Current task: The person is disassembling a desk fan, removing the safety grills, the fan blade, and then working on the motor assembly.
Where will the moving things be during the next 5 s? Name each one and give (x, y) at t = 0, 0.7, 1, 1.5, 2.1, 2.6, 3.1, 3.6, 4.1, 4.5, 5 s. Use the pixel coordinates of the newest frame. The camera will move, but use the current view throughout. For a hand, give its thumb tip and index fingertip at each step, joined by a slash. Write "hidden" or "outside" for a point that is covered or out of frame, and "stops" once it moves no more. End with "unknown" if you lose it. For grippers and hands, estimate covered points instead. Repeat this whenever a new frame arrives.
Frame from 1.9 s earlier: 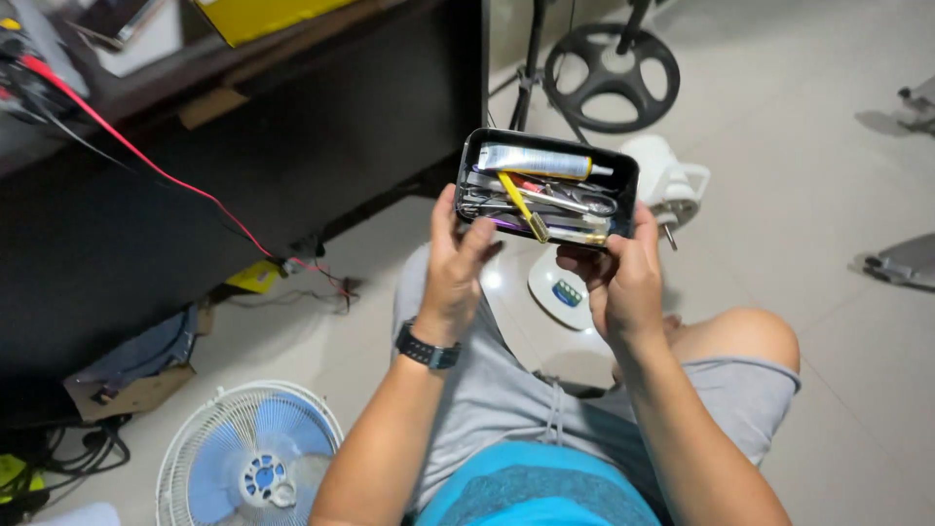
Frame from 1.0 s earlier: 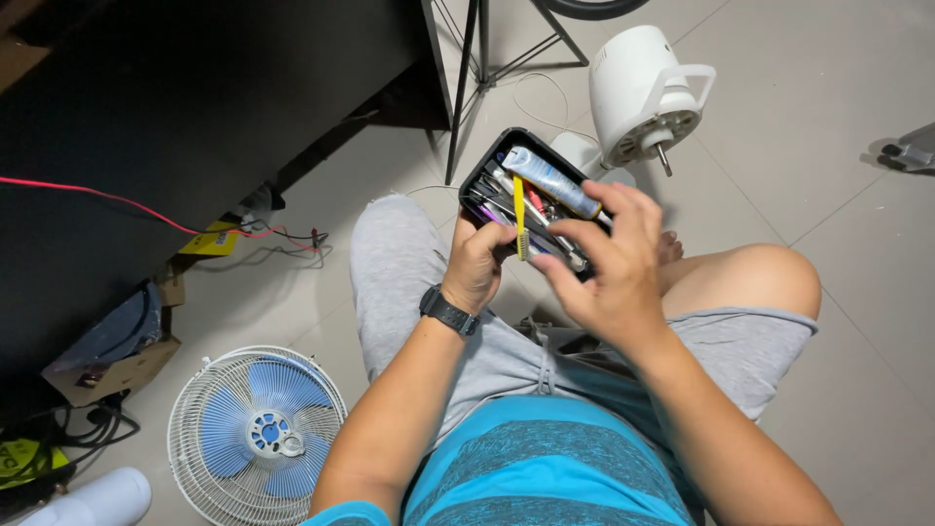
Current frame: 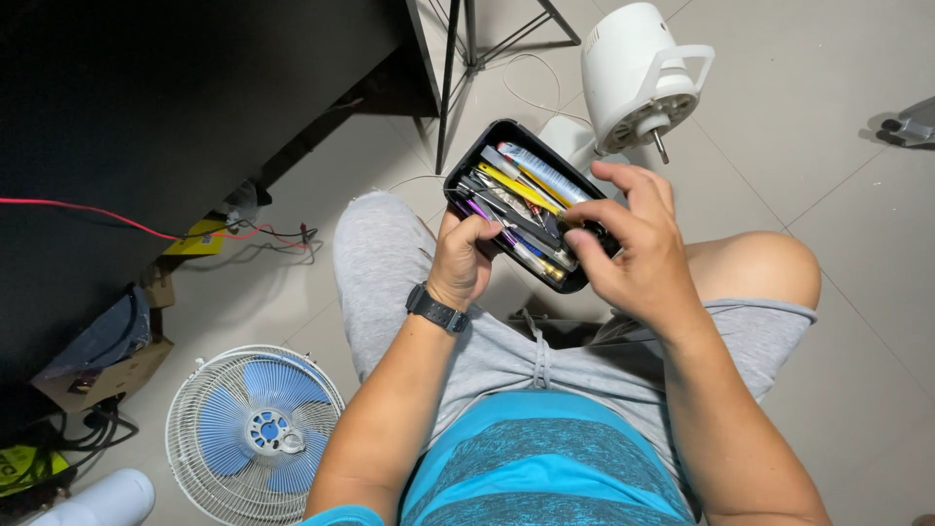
small yellow-handled brush: (526, 193) (536, 178) (535, 181) (535, 213) (521, 194) (527, 195) (524, 191) (537, 212) (541, 217) (513, 203) (512, 218)
dark metal tweezers: hidden hidden hidden hidden hidden hidden hidden (601, 147) (634, 174) (540, 226) (590, 199)
left hand: (493, 228)/(487, 186) (490, 236)/(489, 191) (492, 237)/(490, 190) (506, 233)/(502, 189) (496, 226)/(493, 191) (499, 203)/(497, 179) (494, 195)/(493, 180) (486, 192)/(486, 179) (487, 203)/(488, 188) (478, 198)/(478, 185) (478, 199)/(477, 188)
right hand: (571, 226)/(571, 207) (580, 191)/(585, 182) (580, 198)/(584, 191) (557, 211)/(553, 204) (526, 209)/(528, 200) (508, 231)/(520, 225) (530, 218)/(533, 214) (599, 169)/(604, 172) (621, 172)/(613, 176) (546, 252)/(537, 216) (574, 209)/(565, 197)

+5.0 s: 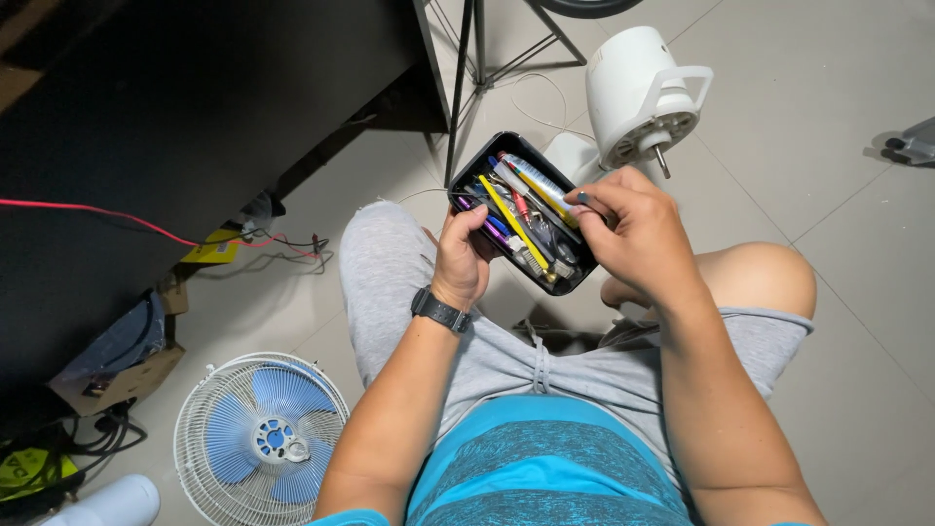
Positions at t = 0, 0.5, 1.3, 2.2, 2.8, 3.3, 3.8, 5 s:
black plastic tool tray: (527, 212) (521, 207) (511, 210) outside outside outside hidden hidden
small yellow-handled brush: (516, 225) (510, 213) (506, 216) outside outside outside hidden hidden
slim craft knife with translucent cap: (523, 190) (525, 184) (564, 187) outside outside (483, 2) (588, 189) (554, 158)
white desk fan body with motor: (643, 105) (643, 105) (643, 105) (643, 105) (643, 105) (643, 105) (643, 105) (611, 111)
left hand: (483, 206)/(482, 196) (493, 207)/(489, 190) (471, 194)/(474, 193) outside outside outside (603, 131)/(620, 129) (587, 148)/(559, 147)
right hand: (577, 216)/(568, 205) (535, 217)/(540, 198) (559, 201)/(562, 194) outside outside (503, 21)/(479, 26) (707, 191)/(696, 185) (673, 99)/(673, 82)

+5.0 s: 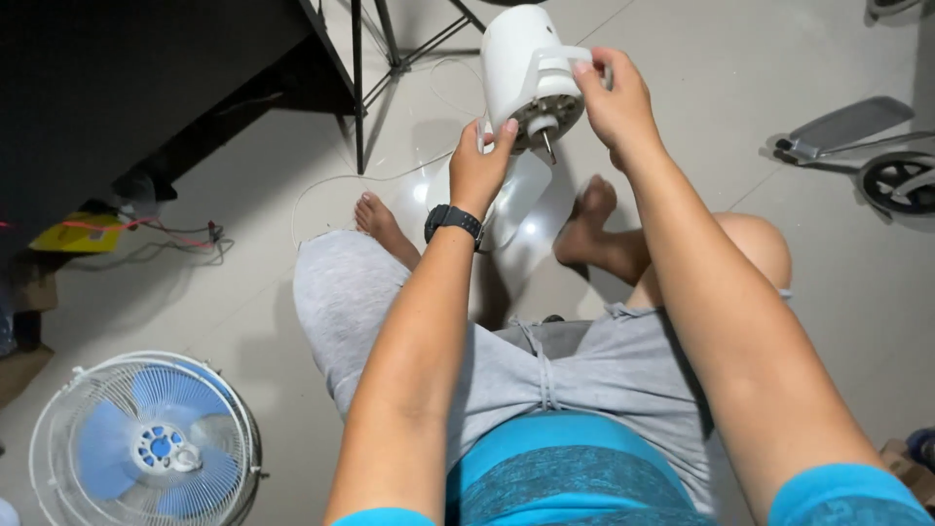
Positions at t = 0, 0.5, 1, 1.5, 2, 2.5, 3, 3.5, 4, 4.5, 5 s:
dark metal tweezers: hidden hidden hidden hidden hidden hidden (465, 94) (428, 117) (425, 127) (428, 113) (434, 108)
slim craft knife with translucent cap: (481, 137) (457, 153) (436, 149) hidden hidden hidden hidden hidden hidden hidden hidden
white desk fan body with motor: (532, 88) (504, 107) (500, 126) (491, 135) (416, 123) (412, 122) (401, 120) stops
left hand: (511, 125)/(485, 126) (470, 128)/(469, 144) (471, 125)/(456, 149) (473, 145)/(439, 134) (389, 135)/(371, 128) (376, 138)/(368, 136) (369, 140)/(365, 143) (369, 140)/(366, 145) (370, 144)/(368, 148) (374, 140)/(370, 145) (381, 139)/(376, 143)
right hand: (587, 75)/(587, 58) (539, 74)/(545, 86) (550, 74)/(545, 109) (533, 81)/(529, 101) (446, 87)/(440, 80) (456, 73)/(437, 73) (458, 90)/(468, 76) (415, 125)/(414, 114) (414, 132)/(414, 124) (420, 122)/(418, 110) (426, 120)/(425, 110)

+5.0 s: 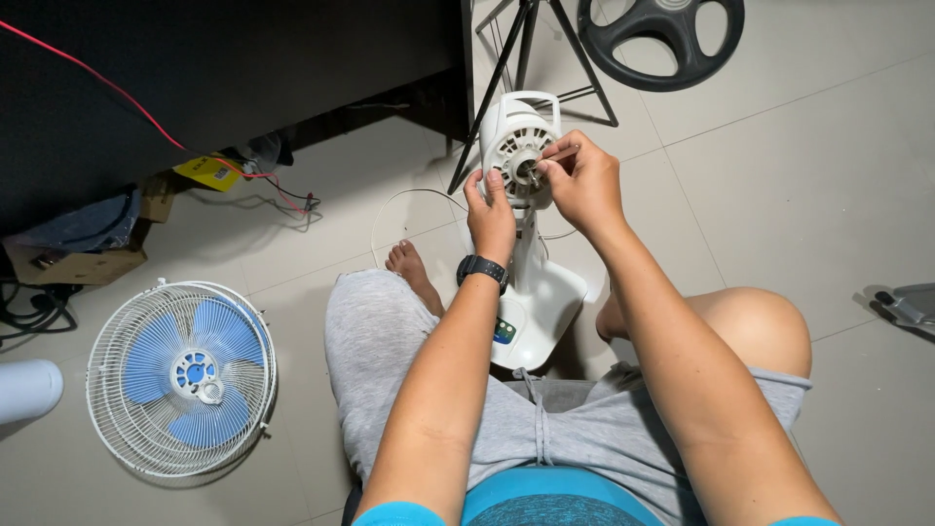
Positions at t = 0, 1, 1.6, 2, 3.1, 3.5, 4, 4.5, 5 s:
dark metal tweezers: (555, 156) (583, 144) (556, 163) (545, 164) (531, 172) (533, 165) (532, 167) (532, 168) (542, 170)
white desk fan body with motor: (522, 153) (530, 158) (524, 151) (501, 162) (484, 160) stops
left hand: (494, 168)/(483, 169) (500, 167)/(489, 173) (499, 170)/(481, 177) (467, 159)/(448, 179) (432, 148)/(423, 144) stops
right hand: (544, 165)/(547, 156) (564, 146)/(574, 137) (550, 167)/(552, 160) (537, 169)/(537, 163) (522, 176)/(525, 167) (526, 163)/(530, 158) (520, 165)/(523, 161) (521, 165)/(523, 163) (531, 161)/(538, 160)

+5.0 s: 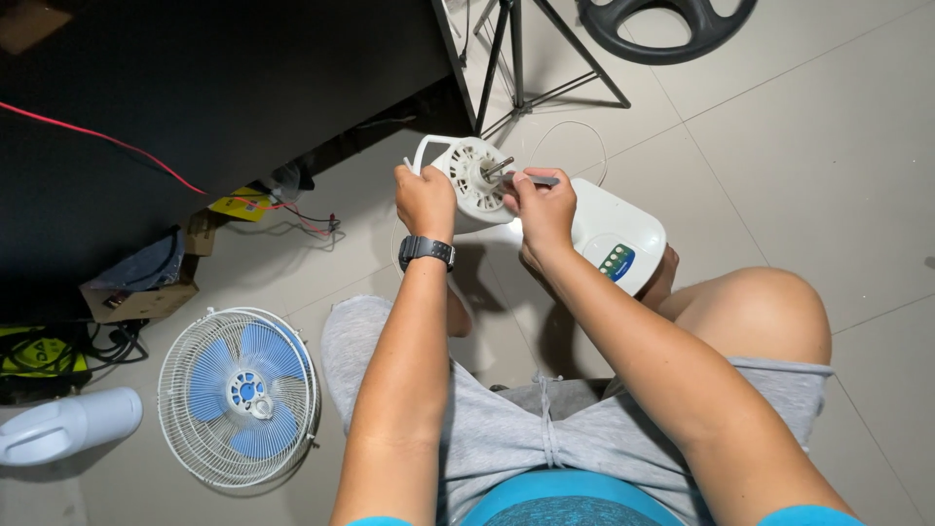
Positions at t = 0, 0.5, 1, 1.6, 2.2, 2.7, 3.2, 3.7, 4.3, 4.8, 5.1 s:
dark metal tweezers: (532, 180) (528, 179) (524, 181) (523, 179) (527, 177) (528, 170) (519, 166) (514, 165) (516, 160) (545, 119) (511, 147)
slim craft knife with translucent cap: (408, 164) (406, 163) (406, 161) (403, 160) (399, 161) (395, 163) (396, 162) (395, 162) (393, 160) (384, 163) (396, 153)
white desk fan body with motor: (476, 177) (473, 175) (475, 174) (473, 171) (469, 175) (466, 175) (467, 174) (466, 174) (462, 178) (456, 177) (465, 180)
left hand: (423, 175)/(417, 170) (421, 174)/(415, 169) (421, 174)/(415, 168) (420, 173)/(412, 167) (416, 174)/(409, 169) (413, 175)/(406, 170) (411, 174)/(405, 170) (412, 174)/(407, 170) (407, 171)/(402, 166) (399, 173)/(393, 167) (409, 165)/(403, 155)
right hand: (518, 173)/(527, 170) (518, 175)/(527, 172) (519, 175)/(528, 175) (518, 171)/(525, 173) (523, 170)/(528, 169) (524, 163)/(531, 160) (513, 162)/(519, 156) (507, 163)/(513, 156) (510, 159)/(513, 154) (534, 116)/(543, 108) (500, 151)/(501, 142)

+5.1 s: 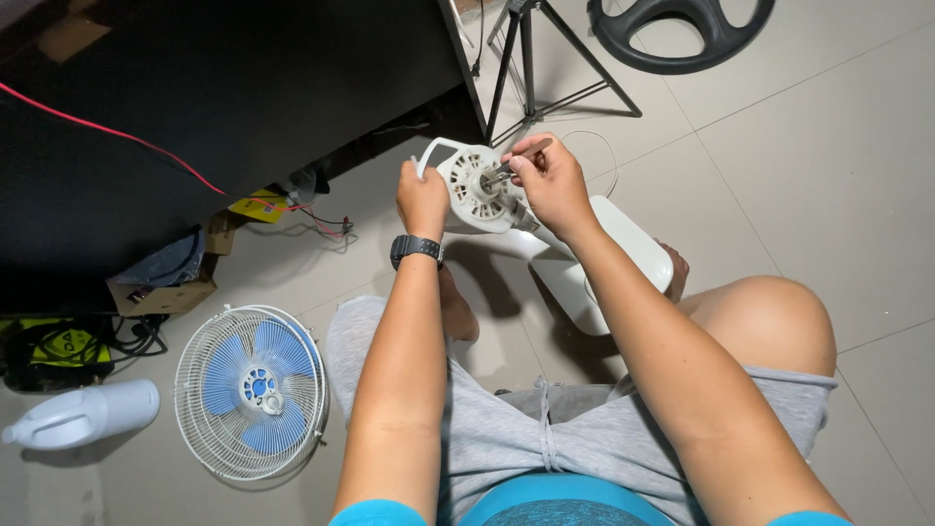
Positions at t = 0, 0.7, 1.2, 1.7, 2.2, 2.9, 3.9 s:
dark metal tweezers: (526, 153) (520, 167) (542, 154) (519, 168) (535, 161) (579, 136) (656, 112)
right hand: (514, 158)/(516, 149) (511, 170)/(512, 164) (533, 156)/(533, 149) (516, 174)/(513, 163) (528, 162)/(529, 156) (568, 136)/(575, 128) (659, 99)/(655, 103)

